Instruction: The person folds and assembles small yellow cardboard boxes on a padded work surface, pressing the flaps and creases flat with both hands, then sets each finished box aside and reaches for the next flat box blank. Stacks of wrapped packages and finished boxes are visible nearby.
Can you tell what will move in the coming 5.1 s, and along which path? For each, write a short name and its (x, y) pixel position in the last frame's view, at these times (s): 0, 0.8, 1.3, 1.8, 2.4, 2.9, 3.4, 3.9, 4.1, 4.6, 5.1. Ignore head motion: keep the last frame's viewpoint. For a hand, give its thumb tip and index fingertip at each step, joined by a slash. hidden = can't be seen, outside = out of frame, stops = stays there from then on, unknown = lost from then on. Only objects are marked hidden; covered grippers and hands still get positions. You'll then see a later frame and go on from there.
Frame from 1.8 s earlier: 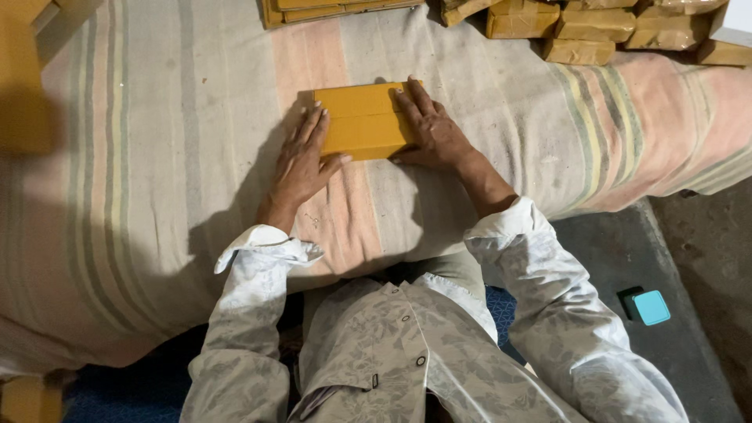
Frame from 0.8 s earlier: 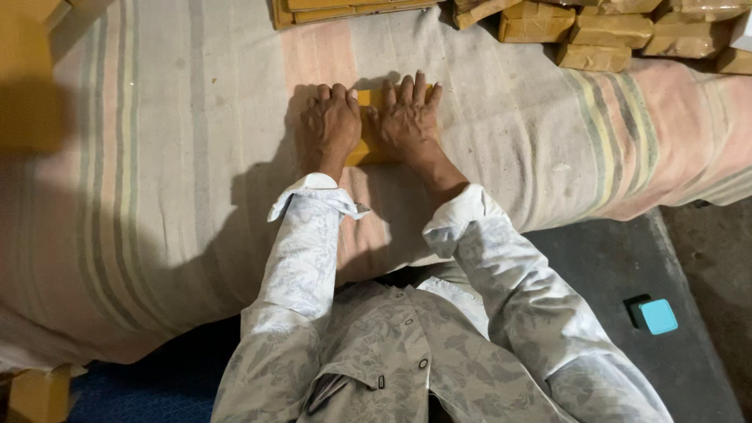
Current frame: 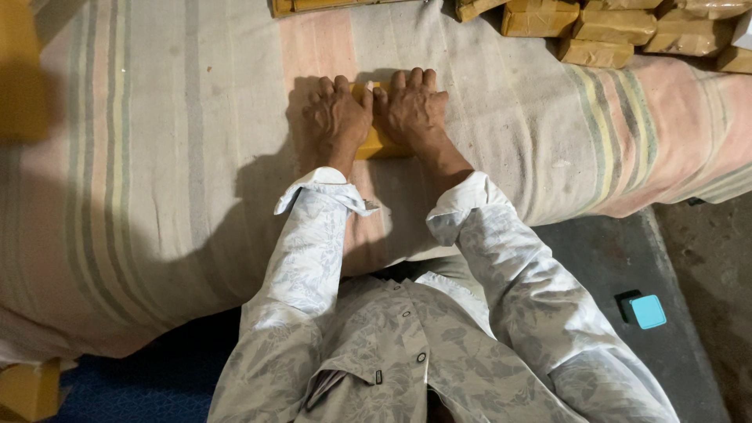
right hand: (381, 90)/(402, 83) (383, 97)/(407, 67) (386, 97)/(411, 71) (392, 90)/(410, 83) (389, 93)/(411, 85) (392, 90)/(410, 81) (387, 95)/(411, 85) (391, 91)/(409, 83) (389, 93)/(410, 83) (396, 89)/(410, 82) (399, 89)/(410, 83)

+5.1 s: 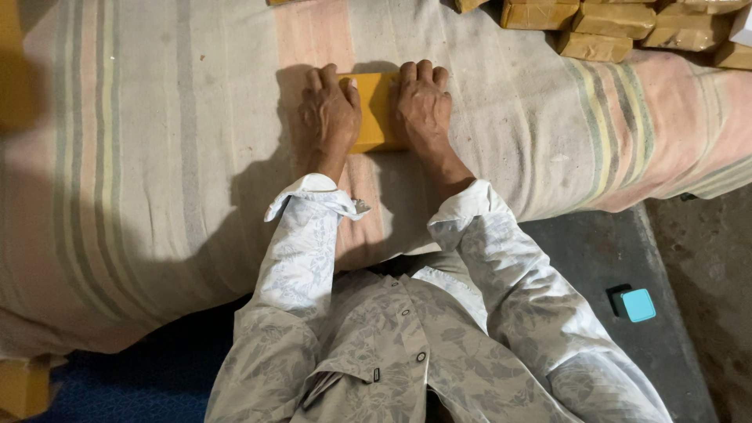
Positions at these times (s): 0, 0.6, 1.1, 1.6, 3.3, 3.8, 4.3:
small yellow cardboard box: (371, 112) (380, 107) (260, 119) hidden hidden hidden hidden
left hand: (351, 83)/(333, 74) (365, 101)/(321, 68) (205, 170)/(194, 153) unknown
right hand: (396, 82)/(408, 75) (402, 104)/(428, 72) (445, 114)/(444, 93) (409, 130)/(416, 114) unknown

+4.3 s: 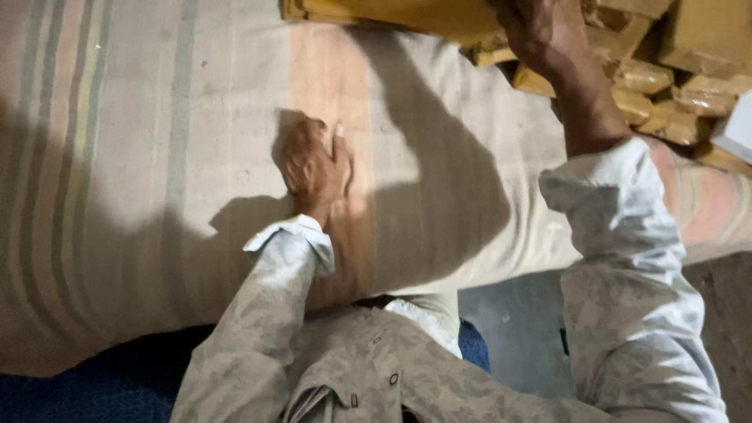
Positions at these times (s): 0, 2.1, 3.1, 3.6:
small yellow cardboard box: hidden (380, 132) (401, 138) (398, 137)
left hand: (335, 130)/(318, 125) (295, 26)/(293, 11) (360, 102)/(318, 55) (349, 114)/(342, 76)

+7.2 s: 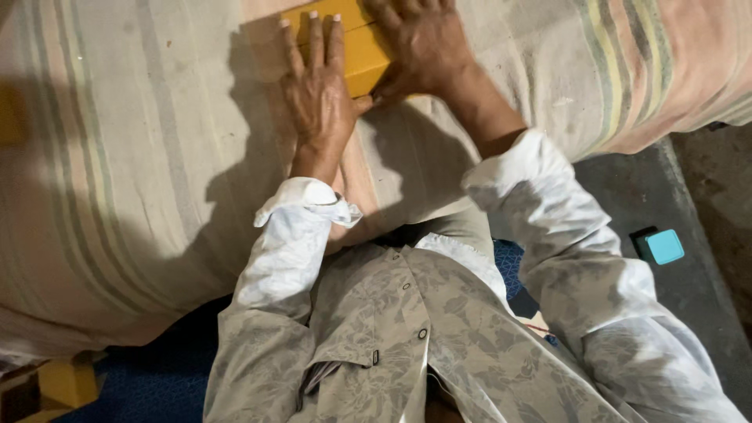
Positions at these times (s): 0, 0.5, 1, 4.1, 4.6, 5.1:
small yellow cardboard box: (358, 45) (352, 56) (354, 60) (356, 60) stops
left hand: (364, 100)/(328, 21) (356, 103)/(320, 38) (344, 108)/(310, 45) outside outside/(324, 19) outside/(304, 15)

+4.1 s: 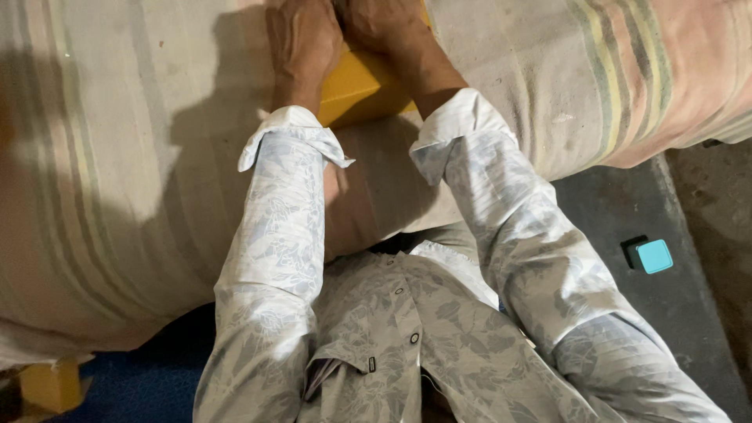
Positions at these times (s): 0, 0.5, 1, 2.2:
small yellow cardboard box: (355, 65) (355, 62) (358, 61) (359, 50)
left hand: outside/(320, 2) outside/(323, 21) outside/(303, 17) (351, 114)/(328, 49)

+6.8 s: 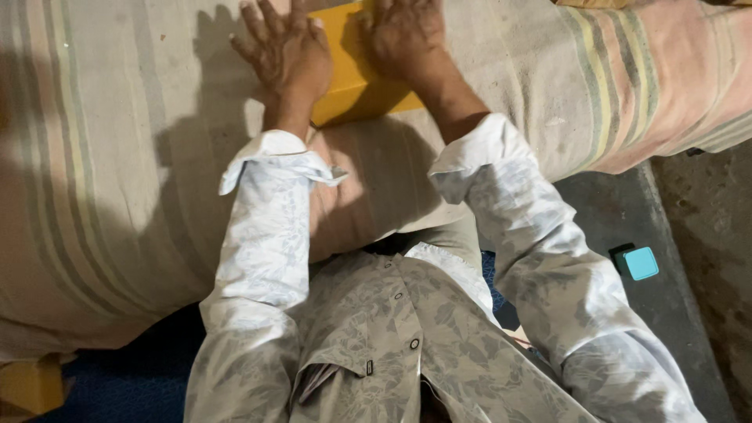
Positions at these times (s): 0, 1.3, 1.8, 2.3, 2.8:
small yellow cardboard box: (350, 65) (374, 71) (370, 92) (370, 94) (361, 96)
left hand: (317, 24)/outside (329, 111)/(321, 73) (329, 124)/(319, 98) (333, 103)/(291, 47) (333, 90)/(324, 70)

